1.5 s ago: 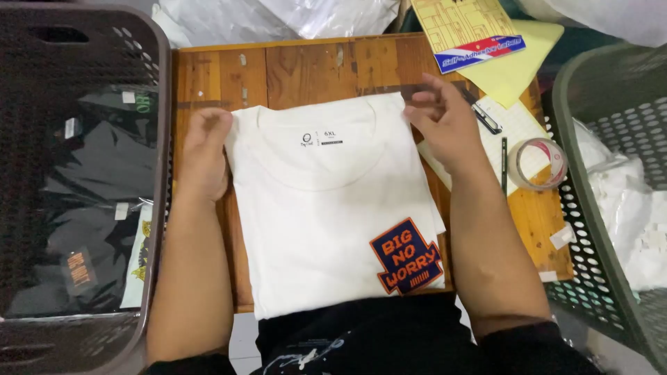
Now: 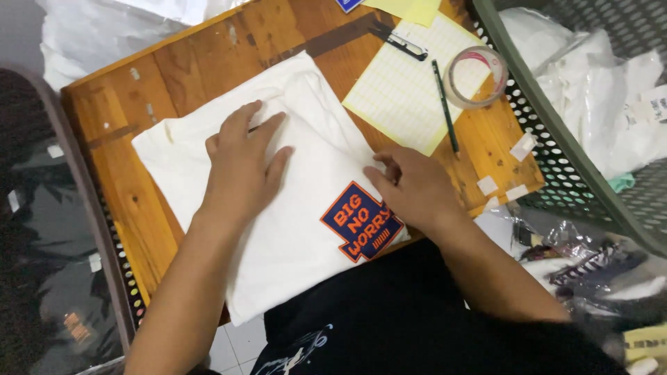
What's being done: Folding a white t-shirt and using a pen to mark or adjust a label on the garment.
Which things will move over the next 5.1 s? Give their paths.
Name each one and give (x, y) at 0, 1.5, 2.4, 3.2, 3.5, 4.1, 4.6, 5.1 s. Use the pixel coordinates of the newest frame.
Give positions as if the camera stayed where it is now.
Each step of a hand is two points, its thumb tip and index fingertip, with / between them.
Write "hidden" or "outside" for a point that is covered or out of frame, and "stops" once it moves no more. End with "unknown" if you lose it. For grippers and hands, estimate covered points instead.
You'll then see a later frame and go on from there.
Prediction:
folded white t-shirt: (273, 193) (258, 192) stops
dark green pencil: (446, 108) (487, 109) (468, 123) (468, 125) (463, 125) (468, 129) stops
left hand: (284, 150)/(280, 120) (386, 177)/(409, 154) (385, 172)/(400, 148) (385, 174)/(400, 147) (385, 174)/(400, 148) (385, 174)/(403, 145) stops
right hand: (369, 171)/(375, 161) (431, 138)/(432, 133) (409, 143)/(412, 141) (410, 142)/(411, 142) (413, 143)/(414, 142) (416, 139)/(416, 139) stops

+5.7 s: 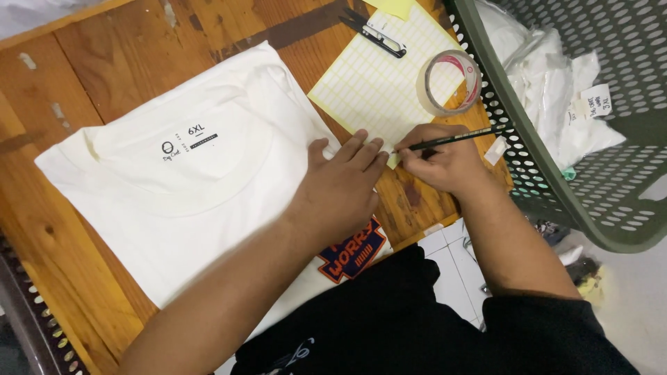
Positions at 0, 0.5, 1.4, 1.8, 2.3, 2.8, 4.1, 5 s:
dark green pencil: (452, 139) (458, 138) (454, 137) (497, 112) (438, 55) outside (394, 18) (394, 18)
left hand: (369, 191)/(383, 159) (368, 190)/(385, 158) (369, 190)/(385, 158) (368, 194)/(385, 159) (370, 197)/(386, 161) (373, 194)/(385, 155) (383, 157)/(384, 152) (368, 146)/(373, 159)
right hand: (400, 147)/(397, 146) (403, 145)/(403, 145) (402, 146)/(400, 143) (429, 131)/(426, 131) (417, 108)/(421, 101) (405, 21)/(417, 16) (391, 157)/(396, 145) (395, 144)/(399, 140)

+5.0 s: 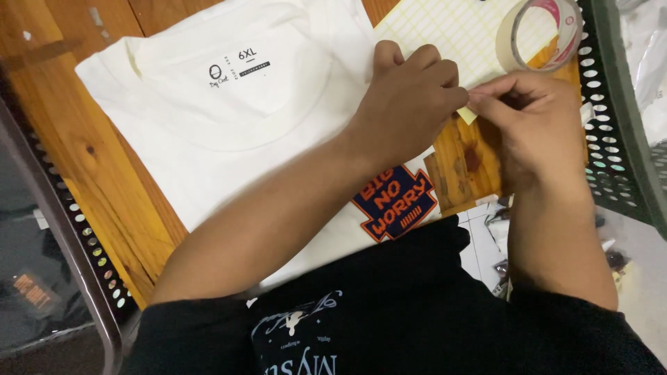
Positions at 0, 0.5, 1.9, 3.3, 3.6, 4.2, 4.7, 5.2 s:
small white label sticker: (468, 108) hidden outside outside outside outside outside outside
left hand: (436, 94)/(440, 110) (444, 102)/(450, 111) (317, 30)/(294, 2) outside outside outside/(314, 2) outside (306, 1)/outside
right hand: (466, 96)/(473, 91) (480, 75)/(498, 84) (354, 45)/outside outside outside outside outside outside

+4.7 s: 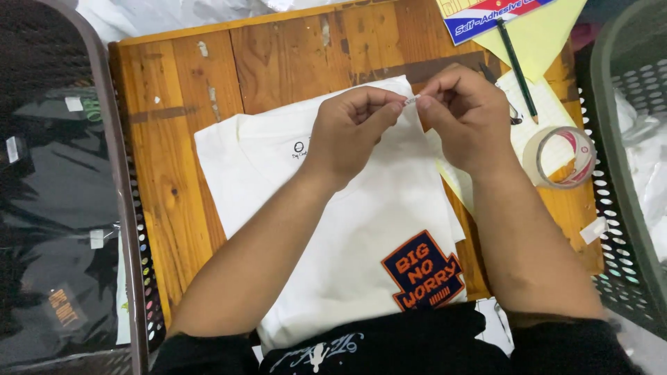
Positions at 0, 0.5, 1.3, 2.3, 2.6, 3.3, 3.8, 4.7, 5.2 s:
folded white t-shirt: (333, 216) (333, 216) (333, 216) (333, 216) (333, 216) (333, 216) (333, 216) (333, 216) (348, 216)
small white label sticker: (410, 101) (413, 114) (433, 107) (417, 113) (413, 114) (411, 110) (409, 112) (419, 110) (404, 118)
left hand: (396, 106)/(405, 106) (380, 112)/(371, 106) (392, 115)/(391, 106) (387, 118)/(399, 121) (386, 118)/(397, 118) (389, 119)/(395, 111) (391, 116)/(394, 124) (386, 110)/(389, 117) (302, 107)/(296, 92)
right hand: (417, 100)/(418, 101) (416, 116)/(418, 117) (427, 111)/(431, 98) (413, 109)/(412, 98) (412, 108)/(411, 98) (410, 110)/(412, 99) (399, 120)/(403, 105) (417, 106)/(422, 71) (403, 114)/(410, 85)

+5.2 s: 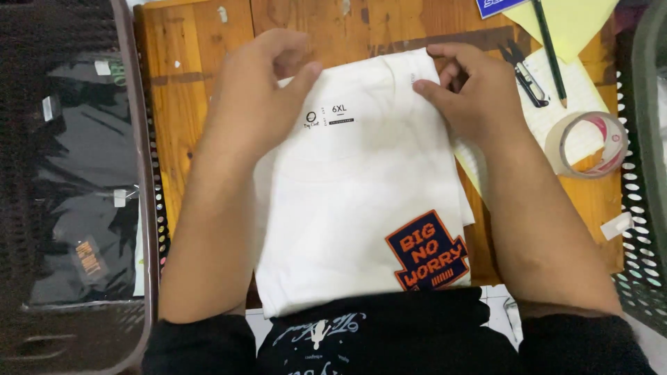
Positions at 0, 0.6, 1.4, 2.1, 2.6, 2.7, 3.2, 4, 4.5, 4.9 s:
folded white t-shirt: (354, 187) (346, 191) (340, 189) (340, 164) (348, 159) (347, 158) (360, 173) (374, 157) (365, 159) (367, 159)
small white label sticker: (414, 78) (307, 257) stops
left hand: (313, 68)/(308, 53) (250, 137)/(227, 122) (222, 115)/(219, 110) (256, 105)/(236, 91) (257, 77)/(260, 75) (267, 63)/(268, 60) (426, 114)/(470, 68) (252, 144)/(243, 144) (270, 125)/(245, 77) (292, 256)/(282, 209)
right hand: (419, 85)/(429, 54) (407, 117)/(439, 52) (416, 93)/(431, 72) (419, 106)/(448, 63) (418, 116)/(447, 76) (415, 137)/(456, 87) outside/(399, 324) (466, 125)/(495, 138) (474, 222)/(489, 173) (466, 259)/(452, 216)

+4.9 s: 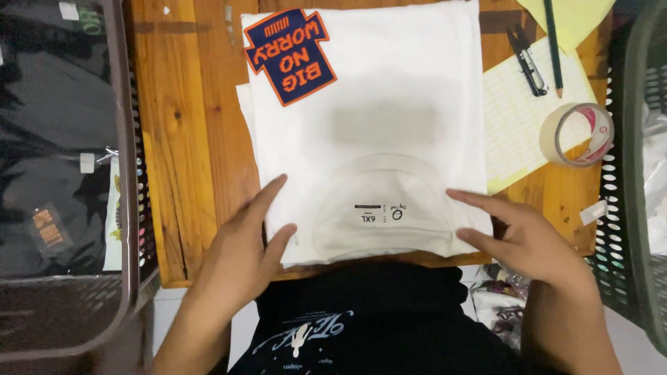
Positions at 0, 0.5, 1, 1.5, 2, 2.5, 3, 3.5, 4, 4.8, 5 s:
left hand: (290, 227)/(281, 178) (371, 180)/(370, 158) (347, 129)/(364, 121) (322, 150)/(338, 143) (295, 143)/(316, 158) (283, 175)/(302, 172) (280, 198)/(304, 177) (325, 208)/(330, 197) (320, 209)/(321, 201) (288, 247)/(299, 227) (268, 240)/(282, 215)
right hand: (462, 237)/(451, 195) (405, 184)/(411, 153) (424, 135)/(421, 128) (444, 147)/(422, 151) (441, 138)/(420, 144) (429, 148)/(420, 143) (439, 151)/(416, 142) (451, 208)/(429, 162) (471, 209)/(470, 206) (481, 236)/(467, 215) (493, 218)/(479, 209)

